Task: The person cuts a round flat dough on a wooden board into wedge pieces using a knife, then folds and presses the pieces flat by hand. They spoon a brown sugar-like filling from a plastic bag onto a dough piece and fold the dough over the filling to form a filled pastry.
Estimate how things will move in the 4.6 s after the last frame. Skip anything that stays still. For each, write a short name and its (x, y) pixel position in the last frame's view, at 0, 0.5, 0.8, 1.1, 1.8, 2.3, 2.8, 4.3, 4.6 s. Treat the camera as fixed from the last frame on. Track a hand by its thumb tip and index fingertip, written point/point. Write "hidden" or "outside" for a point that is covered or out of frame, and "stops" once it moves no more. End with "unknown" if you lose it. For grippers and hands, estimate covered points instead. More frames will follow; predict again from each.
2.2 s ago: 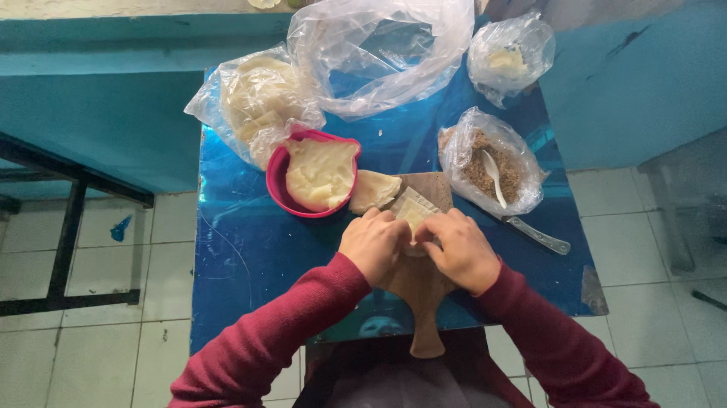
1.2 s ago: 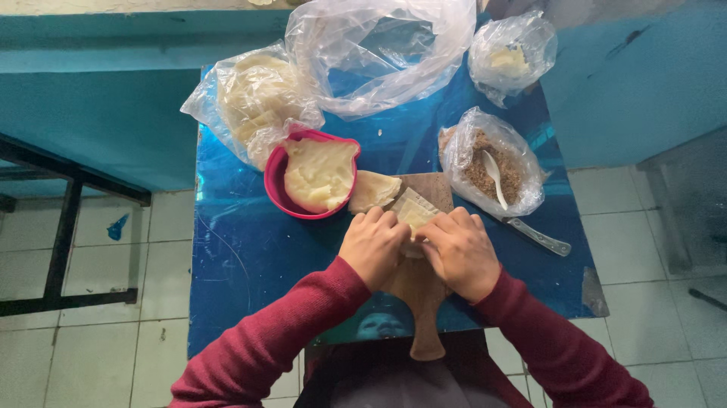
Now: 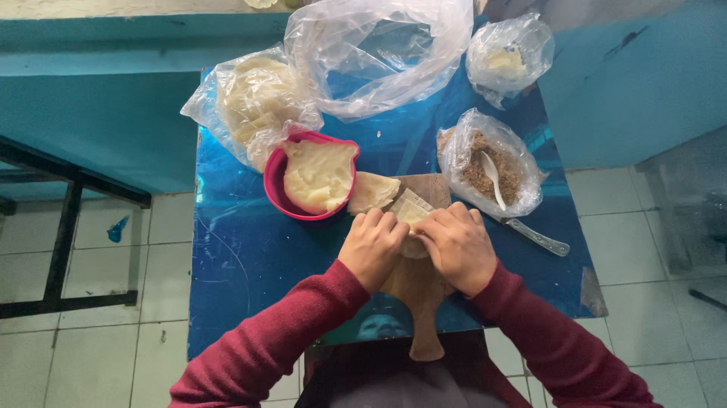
white plastic spoon: (492, 176) (492, 176) (492, 176) (492, 176) (497, 173) (500, 172) (505, 157) (518, 164) (517, 162)
thin dough wedge: (412, 228) (412, 226) (410, 222) (410, 221) (376, 70) stops
left hand: (398, 242)/(398, 236) (399, 242)/(399, 233) (400, 238)/(401, 225) (403, 235)/(394, 221) (406, 234)/(392, 221) (402, 227)/(390, 224) (403, 241)/(385, 235) (402, 239)/(395, 227) (402, 240)/(395, 227)
right hand: (420, 239)/(419, 234) (422, 234)/(418, 227) (421, 233)/(414, 222) (418, 223)/(420, 216) (433, 60)/(432, 38) (496, 199)/(514, 184) (513, 151)/(508, 147) (535, 159)/(529, 155) (548, 160)/(541, 157)

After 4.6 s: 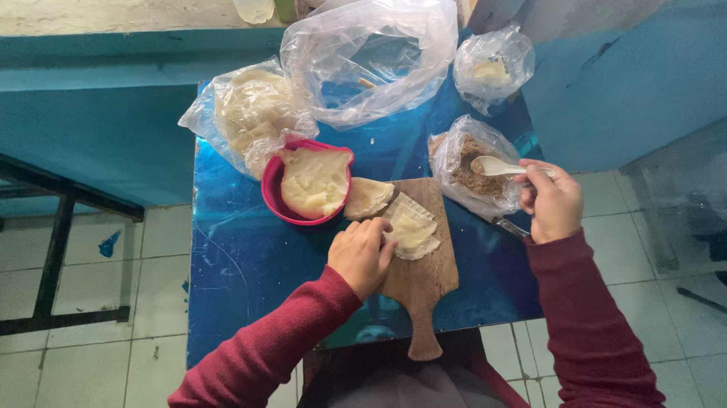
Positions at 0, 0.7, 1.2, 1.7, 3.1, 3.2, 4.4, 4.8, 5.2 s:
white plastic spoon: (502, 168) (432, 232) (426, 238) (489, 178) (478, 172) stops
left hand: (395, 245)/(388, 232) (391, 241)/(385, 231) (392, 242)/(386, 232) (397, 243)/(394, 232) (402, 251)/(407, 244) (400, 258)/(405, 246) (402, 255)/(399, 241) (404, 244)/(395, 236) (398, 245)/(402, 241)
right hand: (531, 166)/(524, 162) (459, 234)/(449, 228) (457, 256)/(440, 244) (485, 205)/(486, 187) (421, 247)/(425, 241) (424, 252)/(423, 242) (417, 239)/(427, 239) (415, 239)/(426, 238) (420, 242)/(417, 236)

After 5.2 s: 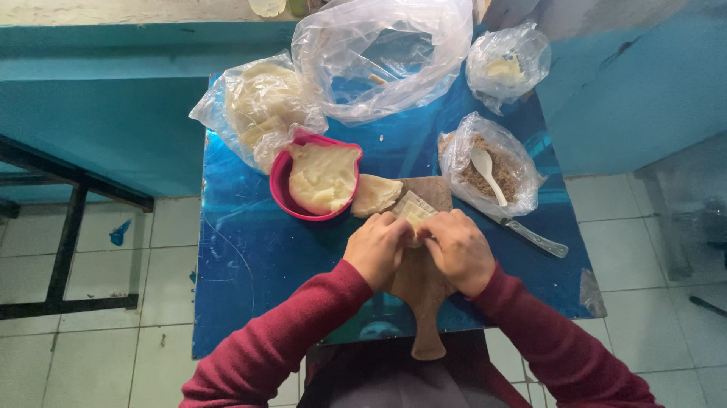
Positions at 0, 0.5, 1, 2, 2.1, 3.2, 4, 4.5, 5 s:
thin dough wedge: (415, 227) (413, 226) (412, 227) (414, 226) (413, 225) (411, 218) (411, 215) (408, 213) (415, 158)
left hand: (404, 243)/(408, 238) (399, 251)/(405, 237) (399, 246)/(404, 236) (403, 241)/(403, 234) (402, 240)/(402, 234) (399, 233)/(403, 225) (397, 231)/(403, 220) (402, 229)/(395, 217) (408, 228)/(399, 216)
right hand: (426, 239)/(423, 234) (423, 240)/(419, 231) (424, 238)/(418, 232) (422, 235)/(420, 231) (422, 234)/(421, 231) (420, 224)/(418, 219) (425, 221)/(417, 213) (417, 222)/(412, 207) (424, 167)/(421, 160)

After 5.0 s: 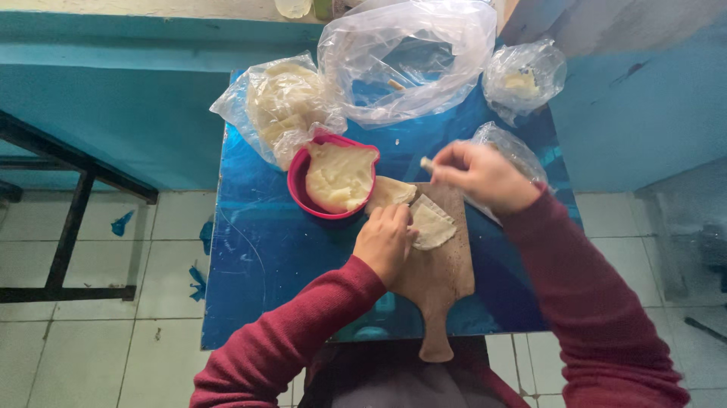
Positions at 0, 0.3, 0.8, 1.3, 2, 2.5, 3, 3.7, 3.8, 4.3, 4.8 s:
white plastic spoon: hidden hidden hidden (496, 180) (494, 151) (504, 150) (504, 165) (453, 239) (442, 248) (436, 259) (428, 264)
thin dough wedge: (428, 164) (421, 79) (405, 83) stops
thin dough wedge: (431, 223) (431, 223) (431, 223) (428, 224) (419, 246) stops
left hand: (415, 234)/(407, 221) (414, 233)/(407, 218) (416, 231)/(403, 215) (412, 227)/(405, 222) (404, 245)/(404, 216) (402, 247)/(396, 231) (399, 259)/(381, 253) (402, 258)/(391, 250) (401, 258)/(392, 248) (402, 253)/(395, 241) (401, 251)/(397, 240)
right hand: (435, 174)/(432, 167) (410, 84)/(424, 68) (395, 25)/outside (496, 209)/(518, 200) (517, 143)/(506, 145) (522, 142)/(519, 140) (540, 157)/(531, 157) (495, 229)/(482, 228) (478, 240)/(466, 238) (470, 281)/(455, 269) (473, 291)/(447, 278)

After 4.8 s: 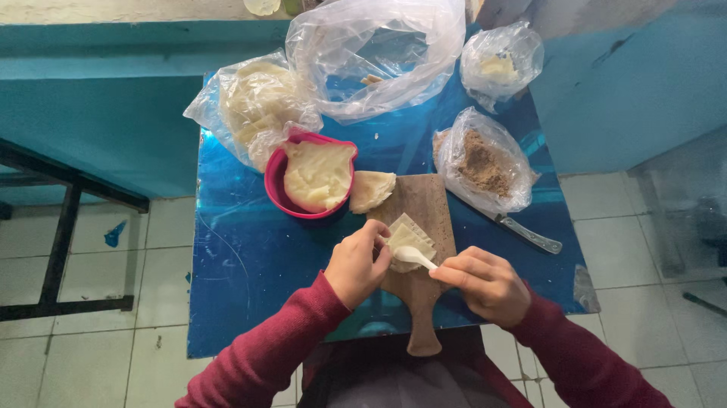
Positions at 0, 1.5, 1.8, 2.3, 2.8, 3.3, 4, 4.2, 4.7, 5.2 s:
white plastic spoon: (417, 257) (479, 177) stops
left hand: (390, 246)/(385, 235) (403, 259)/(401, 243) (402, 260)/(402, 244) (398, 262)/(404, 254) (406, 277)/(401, 257) (401, 252)/(398, 246) (397, 256)/(399, 248) (392, 255)/(397, 246) (391, 252)/(398, 239) (398, 252)/(397, 242)
right hand: (463, 281)/(436, 270) (430, 252)/(440, 240) (423, 250)/(430, 235) (424, 255)/(425, 240) (421, 255)/(423, 252) (414, 252)/(421, 249) (419, 256)/(409, 243) (418, 249)/(413, 240) (416, 241)/(412, 238) (419, 253)/(410, 244)

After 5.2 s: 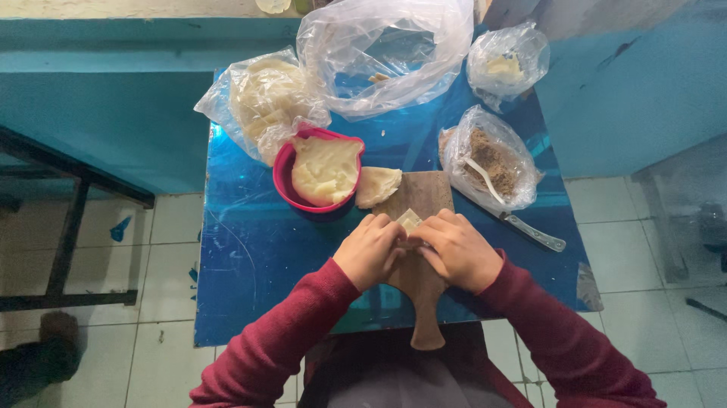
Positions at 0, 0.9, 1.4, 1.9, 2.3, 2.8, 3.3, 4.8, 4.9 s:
thin dough wedge: (409, 230) (408, 229) (407, 230) (408, 228) (408, 225) (407, 222) (402, 222) (409, 59) (409, 59)
left hand: (401, 250)/(400, 240) (399, 247)/(399, 241) (396, 243)/(401, 235) (397, 245)/(400, 235) (394, 242)/(400, 232) (397, 236)/(401, 227) (396, 232)/(388, 224) (404, 233)/(393, 229) (403, 234)/(390, 230)
right hand: (422, 252)/(413, 242) (416, 241)/(413, 237) (419, 240)/(416, 235) (418, 238)/(416, 235) (416, 234)/(415, 231) (415, 231)/(416, 227) (412, 230)/(408, 219) (461, 98)/(458, 87) (488, 155)/(492, 149)

